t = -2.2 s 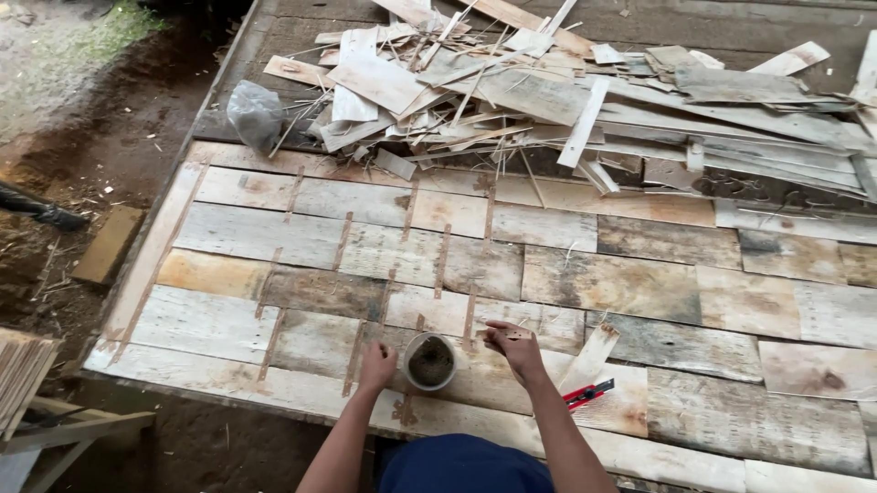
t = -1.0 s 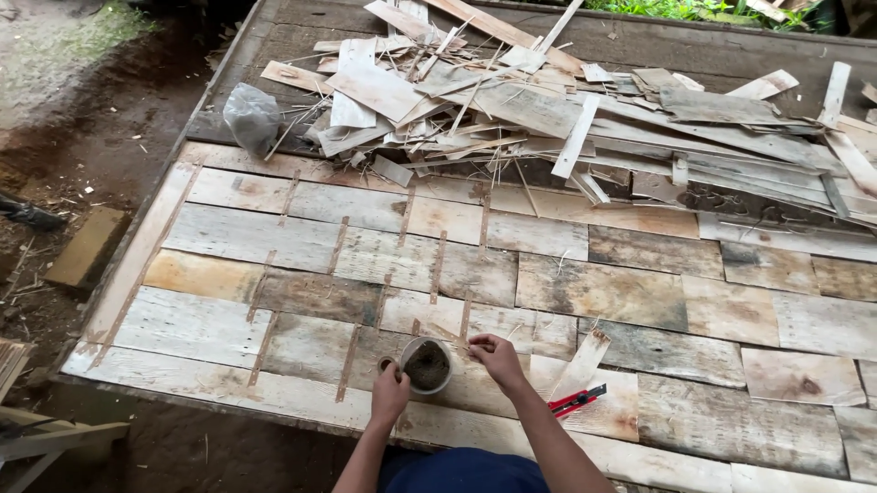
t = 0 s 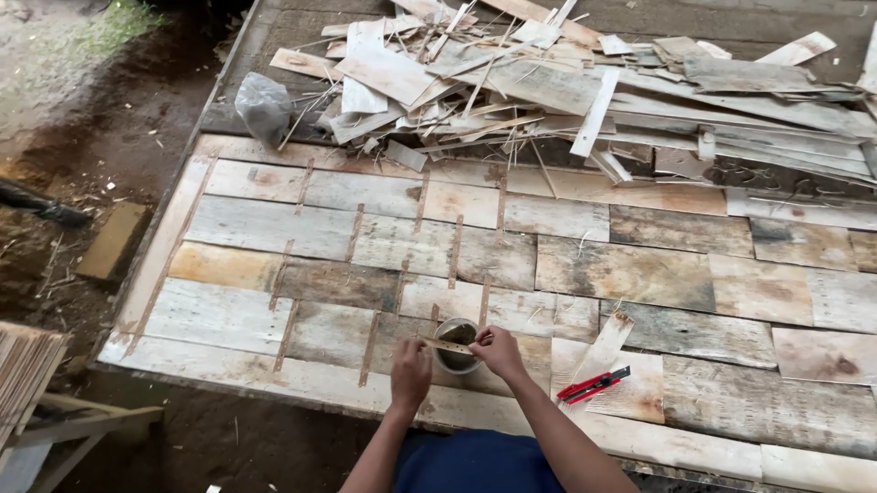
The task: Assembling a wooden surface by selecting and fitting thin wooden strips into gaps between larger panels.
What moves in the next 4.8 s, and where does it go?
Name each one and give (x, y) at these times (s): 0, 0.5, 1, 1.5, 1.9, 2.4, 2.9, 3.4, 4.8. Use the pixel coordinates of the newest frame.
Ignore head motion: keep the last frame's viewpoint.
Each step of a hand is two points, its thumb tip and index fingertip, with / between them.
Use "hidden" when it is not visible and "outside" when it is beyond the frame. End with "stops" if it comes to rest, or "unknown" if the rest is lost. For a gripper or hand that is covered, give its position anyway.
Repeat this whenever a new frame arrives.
brown paper tape strip: (449, 346) (439, 350) (439, 352) (440, 350) (440, 352) (447, 345) (461, 351) (474, 356) (516, 244)
left hand: (426, 350)/(426, 348) (464, 376)/(461, 347) (461, 378)/(460, 350) (463, 379)/(462, 350) (471, 379)/(467, 348) (475, 377)/(463, 345) (467, 376)/(459, 342) (463, 374)/(459, 340) (452, 245)/(454, 236)
right hand: (469, 346)/(475, 344) (472, 345)/(472, 348) (474, 355)/(475, 369) (470, 353)/(470, 367) (470, 351)/(475, 370) (468, 349)/(477, 367) (480, 356)/(479, 362) (488, 358)/(490, 363) (514, 241)/(512, 243)

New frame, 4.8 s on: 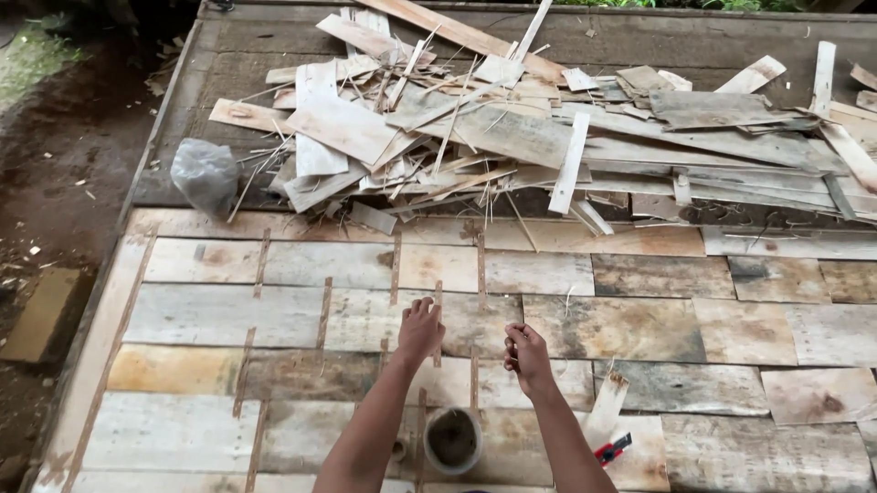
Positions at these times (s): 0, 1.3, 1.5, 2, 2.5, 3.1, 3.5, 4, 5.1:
brown paper tape strip: (510, 333) (474, 236) (474, 233) (472, 231) (472, 235) (473, 239) (481, 253) (481, 254) (486, 261)
left hand: (438, 325)/(438, 312) (456, 246)/(463, 235) (456, 247)/(465, 233) (455, 247)/(471, 225) (456, 249)/(473, 233) (457, 249)/(473, 234) (461, 251)/(473, 238) (457, 255)/(473, 243) (464, 283)/(478, 264)
right hand: (507, 330)/(505, 331) (479, 268)/(480, 270) (478, 268)/(478, 269) (474, 267)/(475, 268) (473, 268)/(475, 269) (475, 274)/(472, 272) (492, 253)/(483, 240) (491, 244)/(469, 225) (490, 244)/(471, 235)

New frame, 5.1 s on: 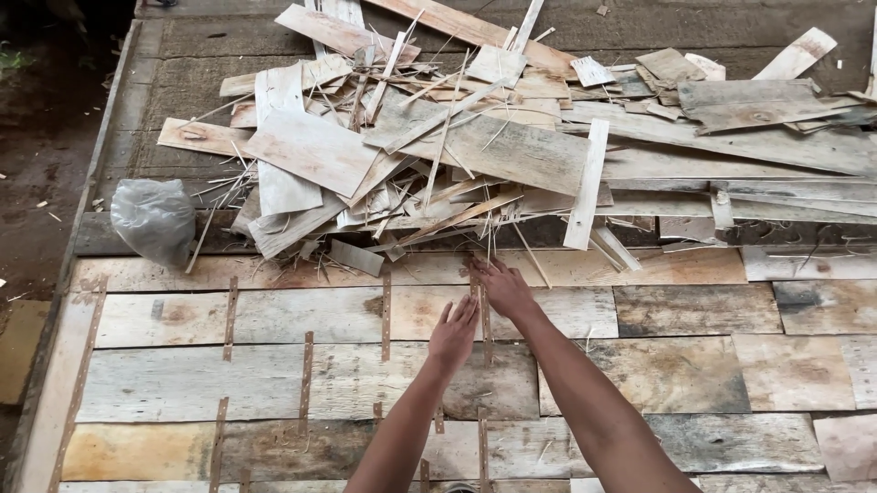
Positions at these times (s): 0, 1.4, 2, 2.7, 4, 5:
left hand: (465, 333)/(480, 307) (472, 331)/(481, 316) (480, 345)/(477, 322) (473, 424)/(479, 407) (543, 445)/(542, 443) (548, 417)/(547, 418)
right hand: (493, 285)/(470, 273) (488, 301)/(474, 280) (494, 353)/(481, 325) (596, 397)/(601, 370) (592, 429)/(587, 420) (608, 380)/(615, 371)

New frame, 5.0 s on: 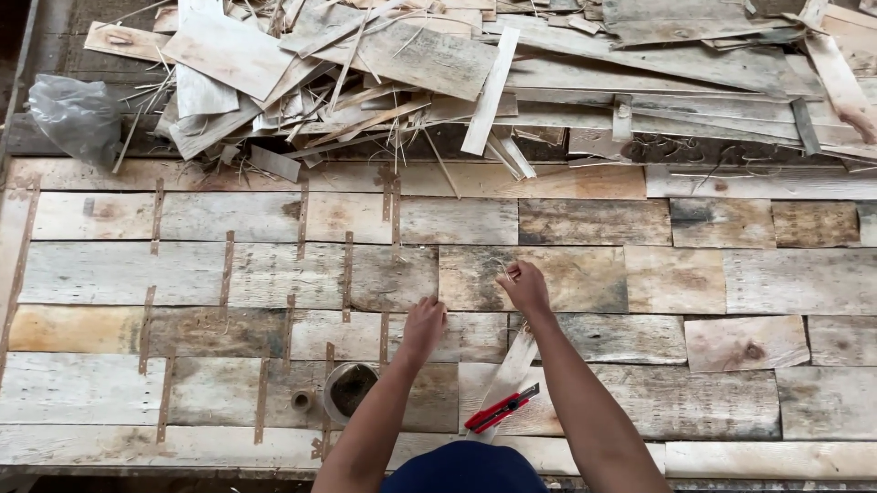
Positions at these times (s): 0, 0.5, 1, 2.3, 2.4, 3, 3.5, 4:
left hand: (443, 314)/(442, 315) (452, 313)/(452, 310) (471, 319)/(467, 320) (506, 339)/(501, 341) (504, 332)/(499, 337) (454, 310)/(453, 309) (441, 302)/(432, 285) (438, 299)/(431, 284)
right hand: (498, 282)/(506, 274) (498, 282)/(503, 282) (470, 301)/(470, 301) (521, 317)/(523, 310) (523, 322)/(522, 313) (511, 320)/(512, 317) (645, 284)/(669, 284) (611, 296)/(621, 292)

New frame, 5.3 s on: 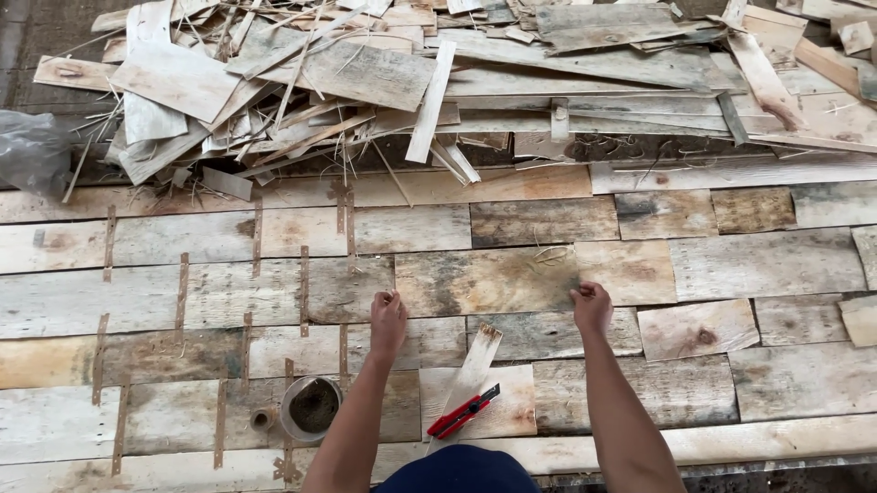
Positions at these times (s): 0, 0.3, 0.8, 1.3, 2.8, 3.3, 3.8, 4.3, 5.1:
red utility knife: (462, 412) (462, 412) (462, 412) (462, 412) (450, 422) (491, 418) (558, 409) (540, 429) (540, 429)
pale wood strip with brown tip: (471, 375) (471, 375) (471, 375) (471, 375) (455, 390) (500, 394) (564, 396) (553, 410) (553, 410)
left hand: (402, 306)/(396, 290) (402, 304)/(396, 289) (405, 307)/(397, 289) (399, 318)/(395, 301) (269, 415)/(283, 420) (250, 412)/(264, 414) (251, 424)/(235, 403) (260, 432)/(251, 408) (254, 423)/(249, 401)
right hand: (571, 293)/(579, 285) (571, 292)/(579, 285) (571, 291)/(580, 284) (569, 297)/(574, 301) (423, 422)/(452, 430) (475, 408)/(489, 419) (563, 422)/(568, 422) (479, 397)/(482, 388) (309, 412)/(326, 394)

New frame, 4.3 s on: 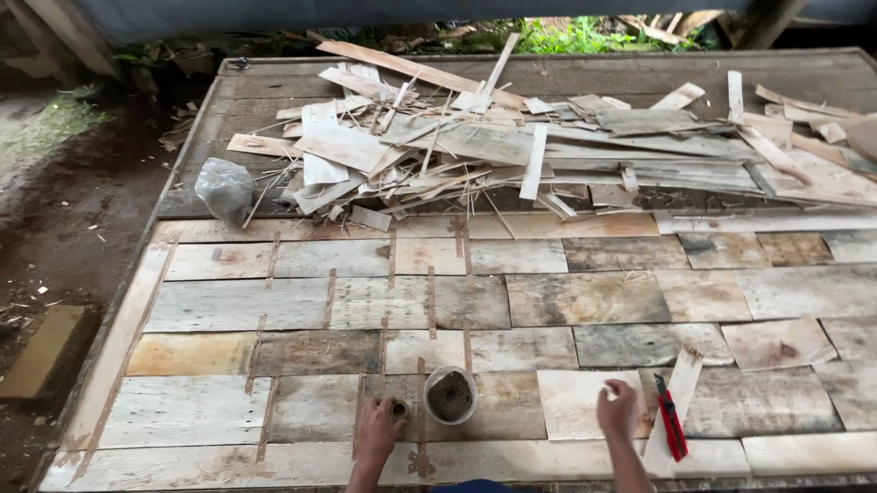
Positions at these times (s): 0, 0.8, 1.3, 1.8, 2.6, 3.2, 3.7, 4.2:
small brown tape roll: (397, 409) (396, 399) (405, 389) (419, 392) hidden hidden hidden hidden
brown paper tape strip: hidden hidden hidden hidden (472, 385) (498, 378) (533, 362) (536, 362)
left hand: (404, 422)/(396, 399) (409, 404)/(403, 385) (414, 386)/(411, 368) (428, 384)/(438, 380) (474, 387)/(473, 399) (482, 384)/(483, 397) (496, 378)/(498, 388) (530, 362)/(530, 371)
right hand: (605, 389)/(605, 382) (465, 387)/(472, 379) (469, 394)/(473, 397) (471, 377)/(480, 369) (472, 383)/(476, 382) (515, 365)/(518, 363) (572, 337)/(572, 333) (548, 358)/(540, 376)

